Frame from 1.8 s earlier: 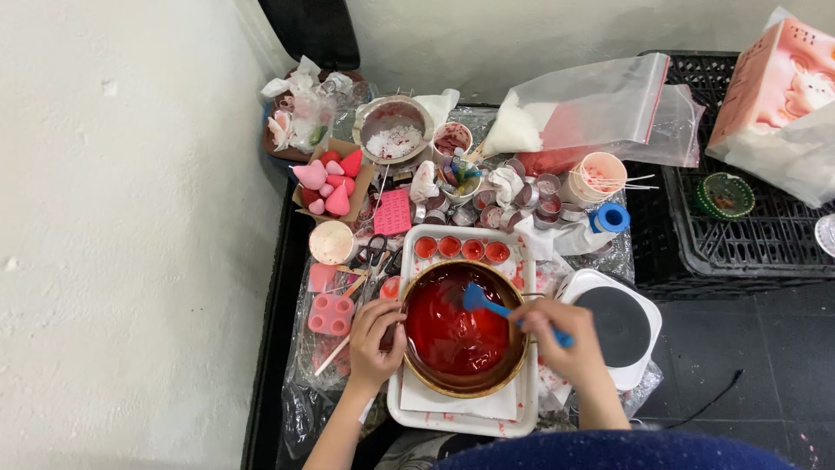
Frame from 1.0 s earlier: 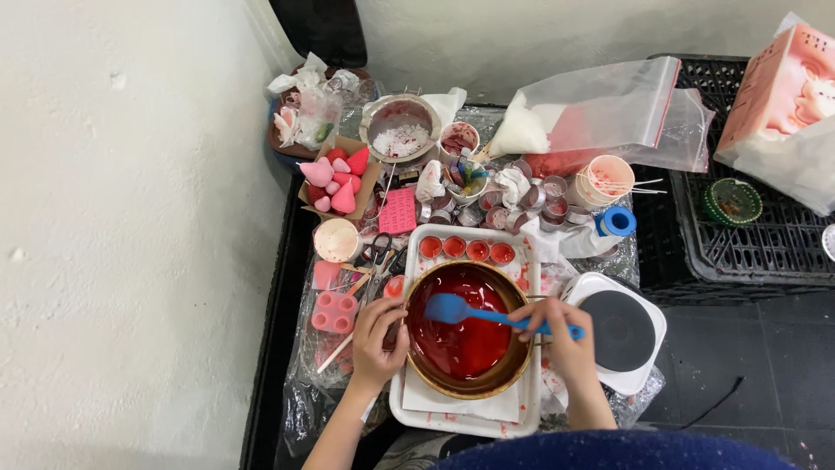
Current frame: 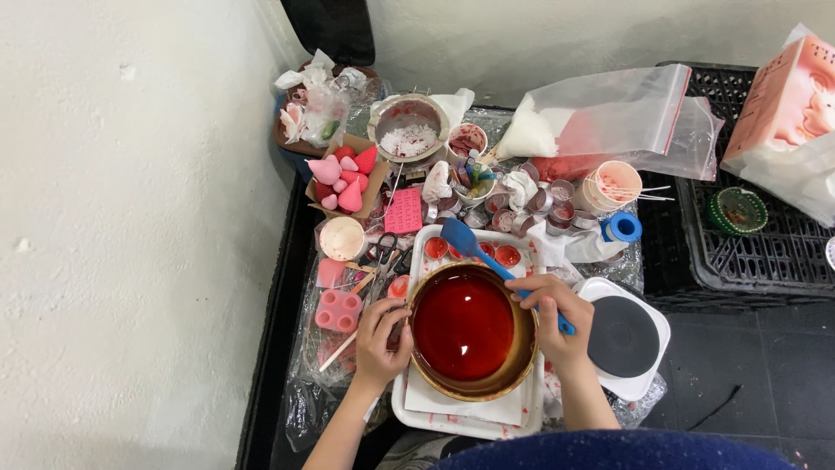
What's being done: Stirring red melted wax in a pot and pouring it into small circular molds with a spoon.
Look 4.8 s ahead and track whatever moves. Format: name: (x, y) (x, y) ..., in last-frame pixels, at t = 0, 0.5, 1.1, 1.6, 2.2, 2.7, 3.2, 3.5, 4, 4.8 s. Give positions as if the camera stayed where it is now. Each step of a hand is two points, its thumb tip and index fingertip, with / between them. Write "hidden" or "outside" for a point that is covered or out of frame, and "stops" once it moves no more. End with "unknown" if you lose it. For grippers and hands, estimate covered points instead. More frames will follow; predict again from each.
blue silicone spatula: (505, 274) (512, 278) (504, 346) (532, 302) (540, 277) (540, 276) (538, 326) (502, 341) (539, 305) (561, 290)
right hand: (543, 291)/(528, 305) (565, 287)/(540, 299) (547, 332)/(531, 358) (607, 307)/(579, 326) (597, 305)/(570, 315) (593, 298)/(570, 311) (617, 329)/(581, 348) (537, 341)/(521, 354) (607, 319)/(583, 334) (611, 319)/(589, 325)

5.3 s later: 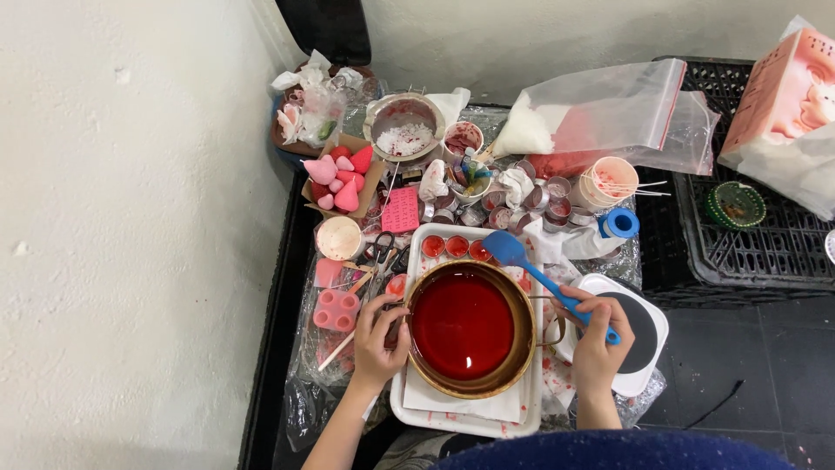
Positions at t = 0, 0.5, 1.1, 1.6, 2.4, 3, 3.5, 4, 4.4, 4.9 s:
blue silicone spatula: (548, 283) (532, 335) (517, 323) (578, 297) (577, 297) (535, 337) (503, 316) (509, 275) (502, 278) (519, 285)
right hand: (605, 301)/(579, 308) (582, 338)/(556, 354) (581, 330)/(560, 346) (644, 325)/(612, 334) (630, 328)/(604, 330) (599, 336)/(570, 356) (567, 311)/(545, 328) (566, 287)/(544, 302) (548, 299)/(530, 311) (583, 302)/(558, 309)

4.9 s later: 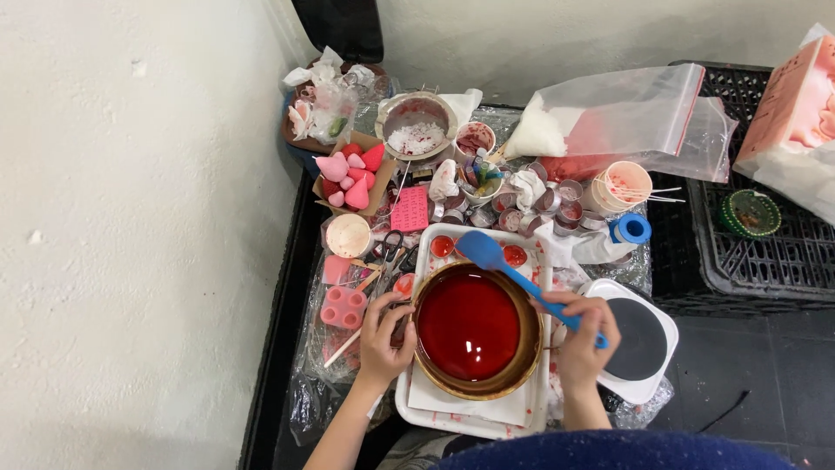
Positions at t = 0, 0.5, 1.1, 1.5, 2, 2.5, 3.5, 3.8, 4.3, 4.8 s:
blue silicone spatula: (528, 287) (507, 347) (544, 295) (536, 288) (540, 283) (549, 322) (564, 302) (566, 295) (555, 297) (565, 316)
right hand: (594, 306)/(568, 312) (546, 345)/(532, 357) (611, 315)/(585, 323) (579, 317)/(564, 322) (594, 314)/(575, 319) (633, 340)/(596, 349) (631, 328)/(605, 333) (614, 329)/(595, 334) (587, 336)/(579, 335) (648, 341)/(615, 347)

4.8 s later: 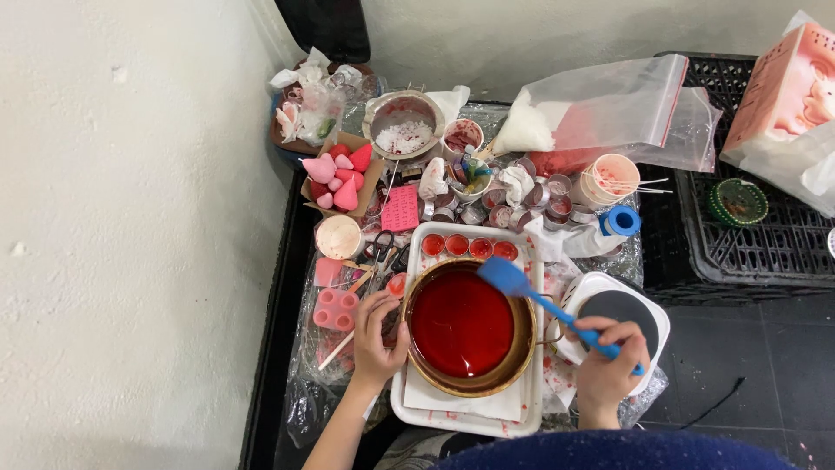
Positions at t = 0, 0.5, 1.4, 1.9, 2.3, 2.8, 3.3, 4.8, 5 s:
blue silicone spatula: (556, 311) (495, 332) (576, 298) (573, 303) (568, 306) (493, 342) (544, 308) (559, 314) (535, 335)
right hand: (639, 333)/(606, 339) (526, 338)/(519, 349) (623, 330)/(606, 333) (605, 343)/(598, 342) (639, 336)/(611, 341) (524, 338)/(511, 347) (613, 319)/(596, 335) (637, 327)/(609, 339) (589, 334)/(568, 352)

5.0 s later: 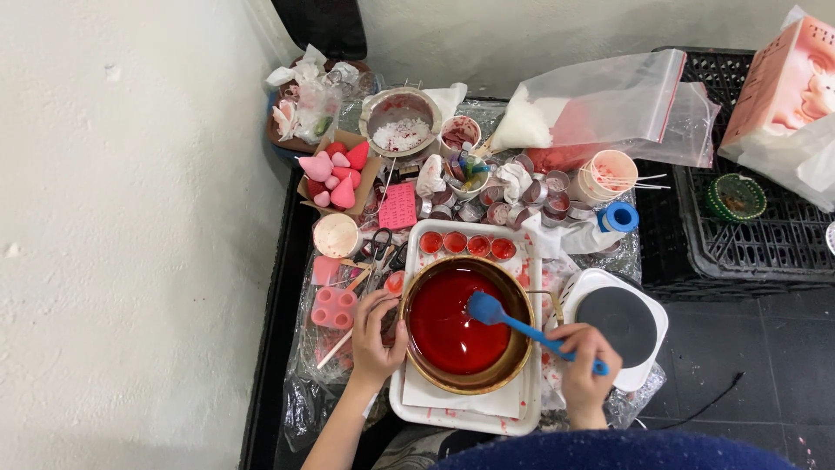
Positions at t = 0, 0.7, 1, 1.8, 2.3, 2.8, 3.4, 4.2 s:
blue silicone spatula: (532, 333) (516, 313) (549, 289) (541, 291) (542, 320) (489, 332) (532, 284) (527, 280)
right hand: (586, 332)/(565, 350) (579, 314)/(561, 331) (615, 306)/(593, 316) (569, 317)/(565, 322) (617, 340)/(583, 342) (538, 324)/(522, 337) (588, 304)/(568, 312) (565, 310)/(557, 310)

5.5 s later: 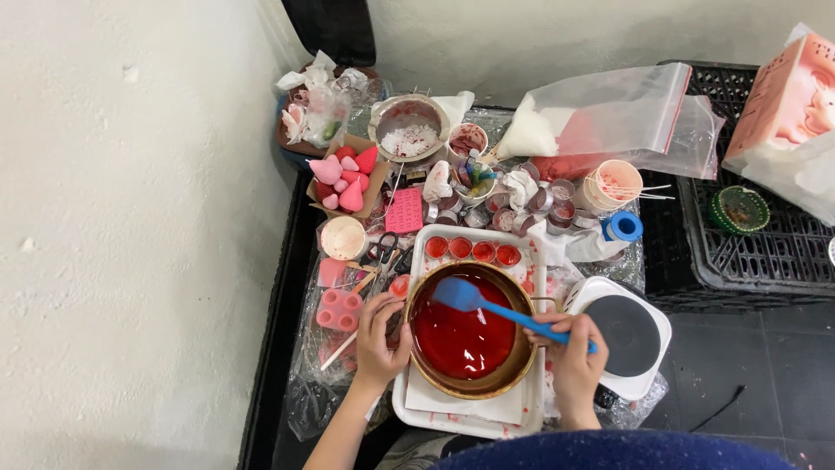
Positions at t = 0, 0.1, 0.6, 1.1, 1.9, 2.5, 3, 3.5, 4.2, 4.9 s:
blue silicone spatula: (510, 315) (517, 307) (502, 281) (510, 284) (496, 321) (527, 289) (523, 288) (549, 336) (534, 308) (557, 293)
right hand: (583, 318)/(556, 329) (592, 317)/(565, 327) (545, 303)/(531, 306) (562, 303)/(542, 308) (553, 325)/(532, 337) (575, 315)/(558, 318) (559, 323)/(548, 320) (626, 349)/(592, 358) (606, 322)/(580, 330) (605, 334)/(588, 330)

